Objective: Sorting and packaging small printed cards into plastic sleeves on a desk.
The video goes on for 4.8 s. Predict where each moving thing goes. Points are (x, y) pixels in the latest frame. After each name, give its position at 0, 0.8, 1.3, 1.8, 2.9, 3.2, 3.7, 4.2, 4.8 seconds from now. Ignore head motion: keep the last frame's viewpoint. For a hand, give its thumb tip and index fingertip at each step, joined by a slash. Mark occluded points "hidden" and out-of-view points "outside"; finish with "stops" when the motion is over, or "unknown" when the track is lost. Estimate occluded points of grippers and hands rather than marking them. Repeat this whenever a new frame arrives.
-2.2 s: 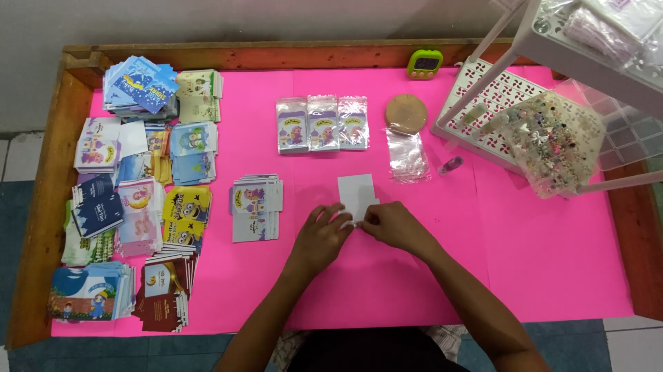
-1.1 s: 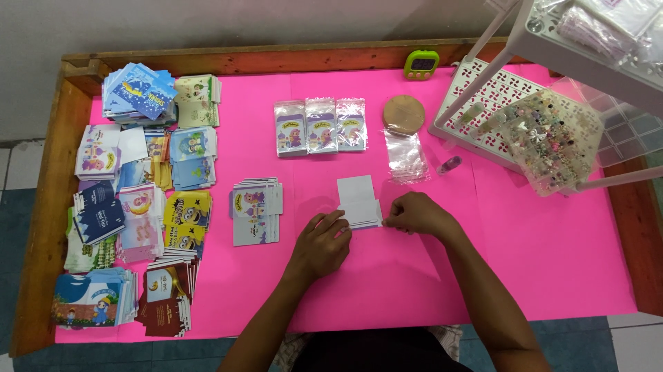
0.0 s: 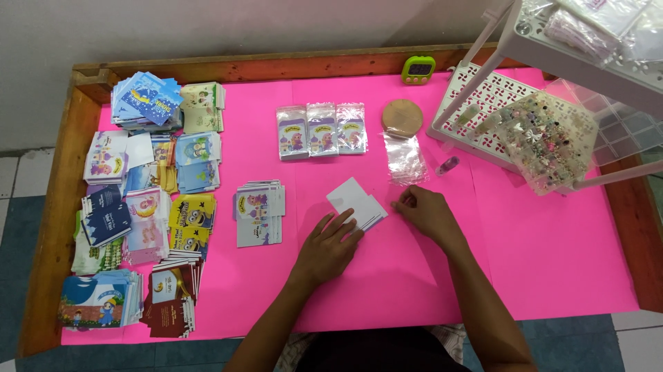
white and purple printed folding card: (356, 205) (358, 224) (348, 224) stops
left hand: (356, 243)/(361, 233) (367, 223)/(363, 204) (370, 225)/(359, 209) (367, 229)/(352, 211) (366, 226)/(356, 207) (373, 231)/(360, 210) (370, 228)/(363, 214) (385, 241)/(362, 214) (380, 237)/(363, 209)
right hand: (393, 208)/(400, 205) (376, 220)/(368, 207) (372, 201)/(372, 199) (353, 204)/(360, 210) (376, 206)/(382, 210) (358, 200)/(367, 206) (350, 205)/(362, 208) (357, 204)/(365, 205) (380, 204)/(388, 205)

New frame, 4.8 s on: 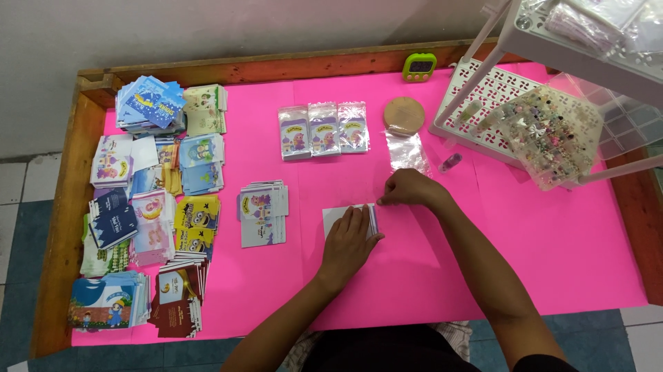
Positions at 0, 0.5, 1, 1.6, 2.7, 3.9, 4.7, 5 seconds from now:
white and purple printed folding card: (350, 223) (350, 223) (350, 223) (355, 224) (375, 180) (359, 194) (360, 211) (361, 214)
left hand: (384, 236)/(366, 209) (389, 240)/(365, 215) (387, 234)/(368, 209) (369, 222)/(358, 203) (359, 208)/(357, 206) (354, 204)/(346, 195) (348, 212)/(352, 198) (349, 217)/(355, 206)
right hand: (383, 203)/(392, 203) (361, 203)/(371, 202) (382, 203)/(390, 201) (375, 217)/(377, 208) (365, 203)/(370, 216) (370, 196)/(364, 185) (371, 203)/(367, 195) (354, 198)/(361, 206)

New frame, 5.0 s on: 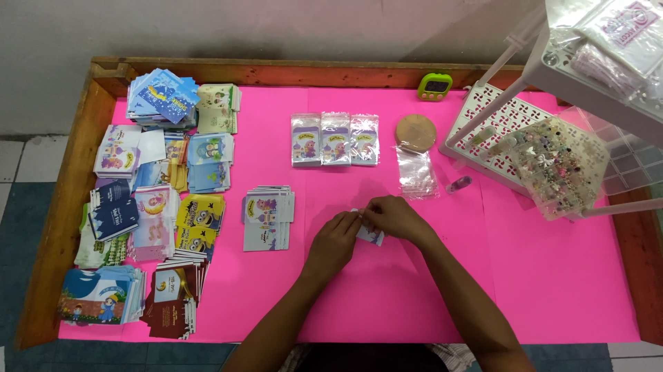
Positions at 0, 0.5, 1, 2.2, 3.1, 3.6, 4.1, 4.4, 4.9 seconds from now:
left hand: (353, 230)/(360, 220) (364, 233)/(361, 225) (363, 232)/(365, 215) (361, 233)/(370, 214) (357, 223)/(362, 208) (355, 225)/(356, 219) (354, 225)/(355, 221) (358, 227)/(355, 222) (371, 234)/(358, 219)
right hand: (361, 213)/(367, 221) (362, 213)/(368, 222) (380, 223)/(387, 232) (385, 226)/(391, 236) (382, 224)/(374, 213) (373, 224)/(374, 223) (362, 215)/(370, 224) (382, 218)/(389, 226) (386, 224)/(391, 226)

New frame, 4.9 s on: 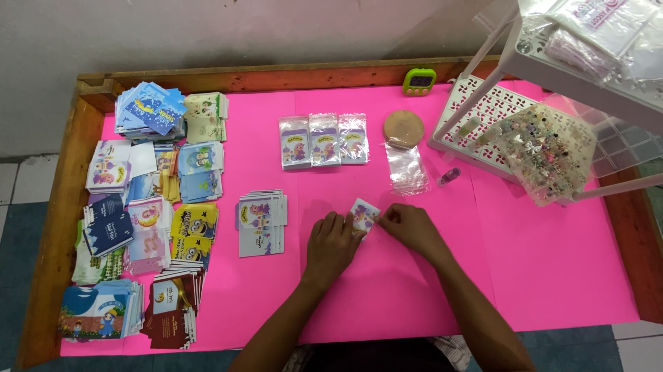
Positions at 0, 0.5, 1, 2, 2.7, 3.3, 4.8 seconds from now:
white and purple printed folding card: (362, 219) (372, 226) (373, 227) (370, 231) (366, 224) (361, 220) (370, 227)
left hand: (364, 231)/(351, 217) (366, 235)/(364, 219) (365, 231)/(362, 219) (361, 233)/(355, 209) (350, 215)/(351, 218) (349, 212)/(345, 210) (356, 220)/(351, 210)
right hand: (379, 220)/(383, 222) (366, 215)/(368, 208) (369, 214)/(381, 222) (372, 234)/(378, 218) (364, 221)/(363, 219) (366, 220)/(366, 213) (373, 216)/(379, 197)

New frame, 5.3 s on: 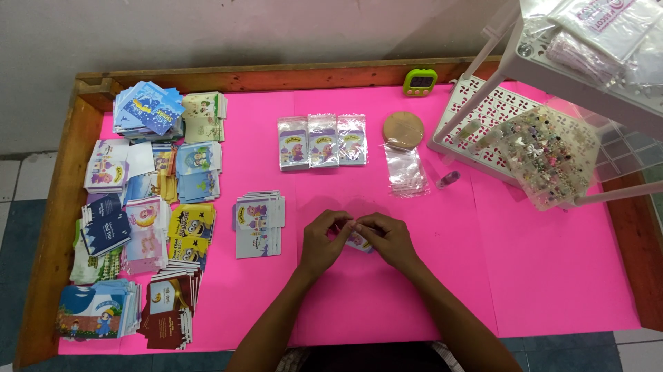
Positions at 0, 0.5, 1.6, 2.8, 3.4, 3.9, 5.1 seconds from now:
white and purple printed folding card: (359, 238) (351, 229) (358, 236) (355, 234) (351, 233) (368, 218) (357, 229)
clear plastic sleeve: hidden hidden (399, 168) (342, 204) (318, 205) (318, 205) (329, 210)
left hand: (353, 222)/(351, 219) (337, 212)/(337, 216) (346, 220)/(347, 215) (331, 210)/(324, 203) (314, 202)/(307, 193) (314, 201)/(311, 195) (339, 214)/(338, 203)
right hand: (354, 227)/(354, 225) (363, 221)/(362, 224) (377, 178)/(389, 160) (363, 217)/(371, 194) (346, 245)/(348, 219) (363, 218)/(368, 207) (357, 231)/(357, 219)

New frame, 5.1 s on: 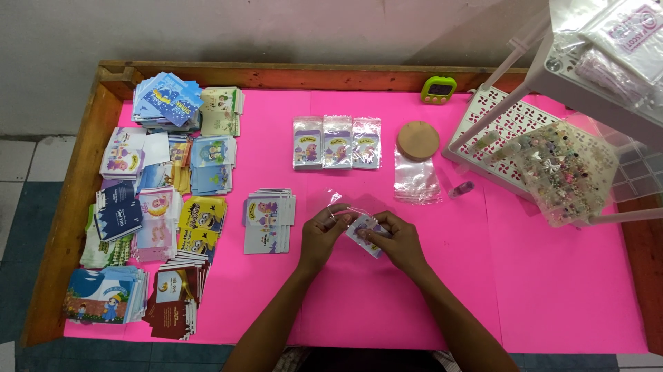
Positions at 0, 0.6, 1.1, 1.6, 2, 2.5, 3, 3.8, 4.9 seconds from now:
white and purple printed folding card: (367, 234) (355, 217) (362, 213) (363, 211) (361, 212) (360, 218) (365, 222) (366, 223) (360, 204)
clear plastic sleeve: (340, 212) (348, 214) (365, 215) (368, 214) (367, 215) (366, 220) (369, 219) (365, 218) (360, 199)
left hand: (350, 217)/(350, 206) (350, 218)/(337, 198) (345, 214)/(342, 210) (350, 215)/(348, 211) (348, 213)/(346, 209) (344, 213)/(344, 210) (350, 220)/(349, 216) (362, 223)/(355, 214) (350, 218)/(348, 214)
right hand: (366, 235)/(367, 223) (368, 226)/(371, 211) (373, 219)/(376, 212) (371, 217)/(377, 218) (369, 223)/(378, 213) (370, 221)/(375, 215) (416, 196)/(381, 201) (367, 221)/(370, 217) (371, 222)/(374, 215)

